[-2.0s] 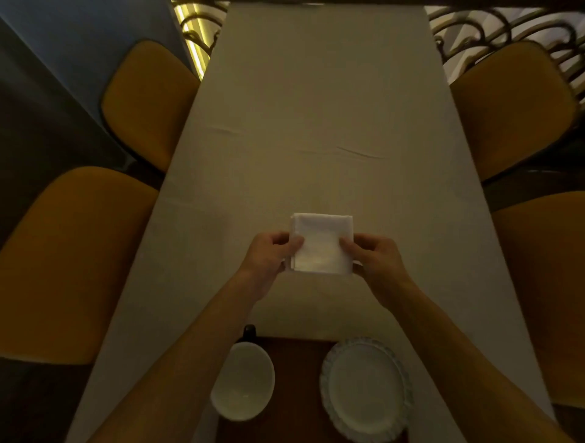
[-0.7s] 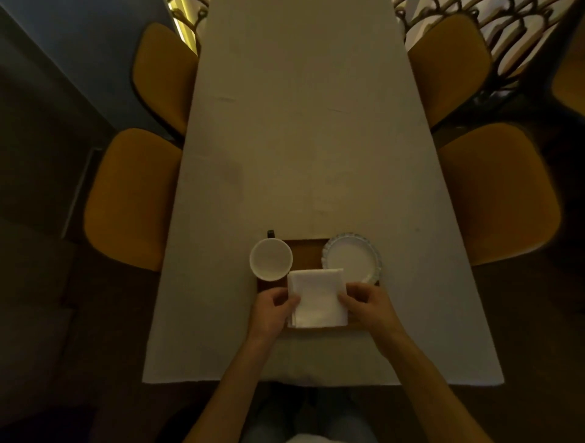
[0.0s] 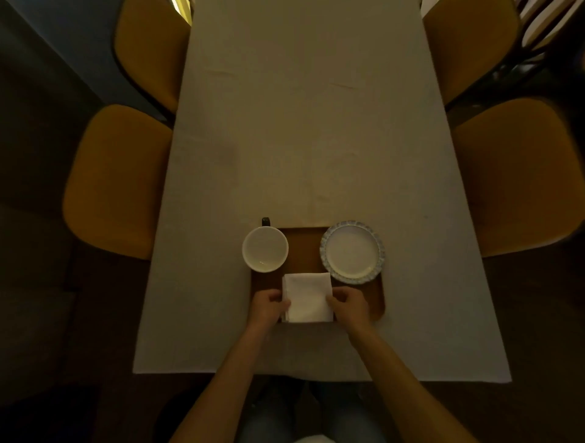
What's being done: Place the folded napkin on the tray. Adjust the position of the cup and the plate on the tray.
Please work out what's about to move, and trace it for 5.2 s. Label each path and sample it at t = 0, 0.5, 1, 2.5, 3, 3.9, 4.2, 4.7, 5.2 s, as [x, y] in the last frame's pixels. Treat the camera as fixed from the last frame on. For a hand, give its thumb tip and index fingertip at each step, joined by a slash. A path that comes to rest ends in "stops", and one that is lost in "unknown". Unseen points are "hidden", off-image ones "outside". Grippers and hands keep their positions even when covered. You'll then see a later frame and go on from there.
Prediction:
left hand: [289, 302]/[283, 293] [288, 305]/[282, 296] [293, 313]/[285, 293] [300, 310]/[289, 271] [294, 315]/[287, 272] [263, 312]/[260, 321] [256, 310]/[256, 318] [238, 270]/[238, 261] [252, 232]/[245, 233]
right hand: [326, 298]/[327, 294] [328, 297]/[333, 296] [327, 310]/[326, 299] [315, 306]/[316, 271] [324, 309]/[321, 273] [339, 299]/[348, 310] [317, 297]/[323, 297] [299, 268]/[303, 272] [285, 241]/[292, 246]

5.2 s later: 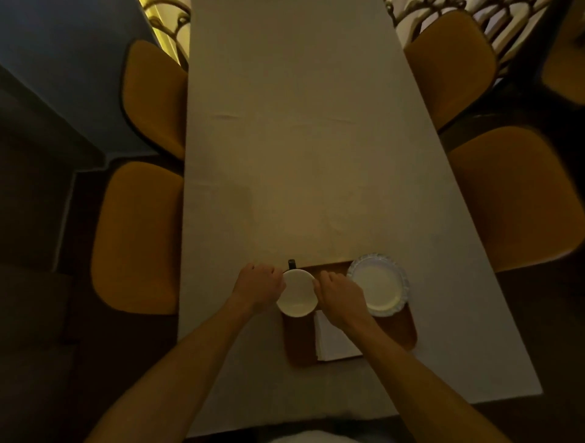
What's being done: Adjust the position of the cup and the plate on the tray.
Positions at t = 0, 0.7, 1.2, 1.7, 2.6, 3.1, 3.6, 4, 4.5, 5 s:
white cup with dark handle: [296, 292] [299, 291] [298, 291] [296, 285] stops
left hand: [283, 277]/[274, 278] [290, 269]/[283, 271] [278, 297]/[275, 307] [273, 280]/[269, 285] [272, 276]/[268, 281] [273, 288]/[274, 296] [278, 290]/[276, 301] [272, 280]/[271, 284] [274, 282]/[270, 286] [290, 283]/[287, 284]
right hand: [316, 283]/[322, 286] [321, 297]/[324, 300] [307, 271]/[306, 260] [312, 278]/[313, 280] [314, 284]/[321, 293] [315, 282]/[321, 296] [307, 281]/[315, 281] [313, 279]/[318, 292] [313, 279]/[322, 294] [338, 281]/[346, 291]

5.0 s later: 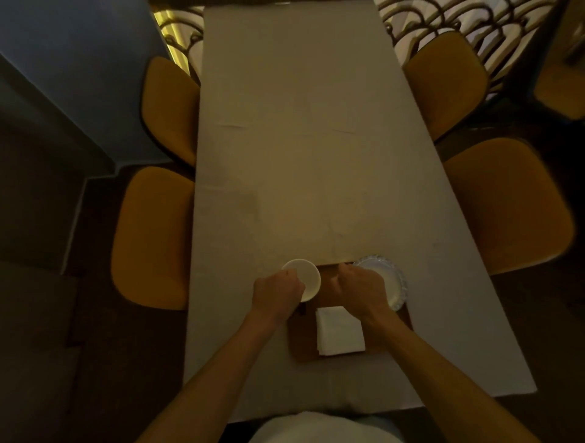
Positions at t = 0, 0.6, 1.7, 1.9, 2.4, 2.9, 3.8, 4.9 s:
left hand: [295, 280]/[292, 281] [349, 319]/[346, 320] [348, 281]/[347, 284] [350, 273]/[347, 279] [348, 282]/[348, 288] [344, 290]/[346, 293] [327, 327]/[312, 327] [321, 332]/[315, 331]
right hand: [340, 279]/[347, 288] [403, 298]/[412, 306] [411, 284]/[410, 286] [408, 285]/[407, 290] [402, 278]/[405, 283] [404, 283]/[407, 283] [372, 317]/[378, 326] [359, 329]/[366, 335]

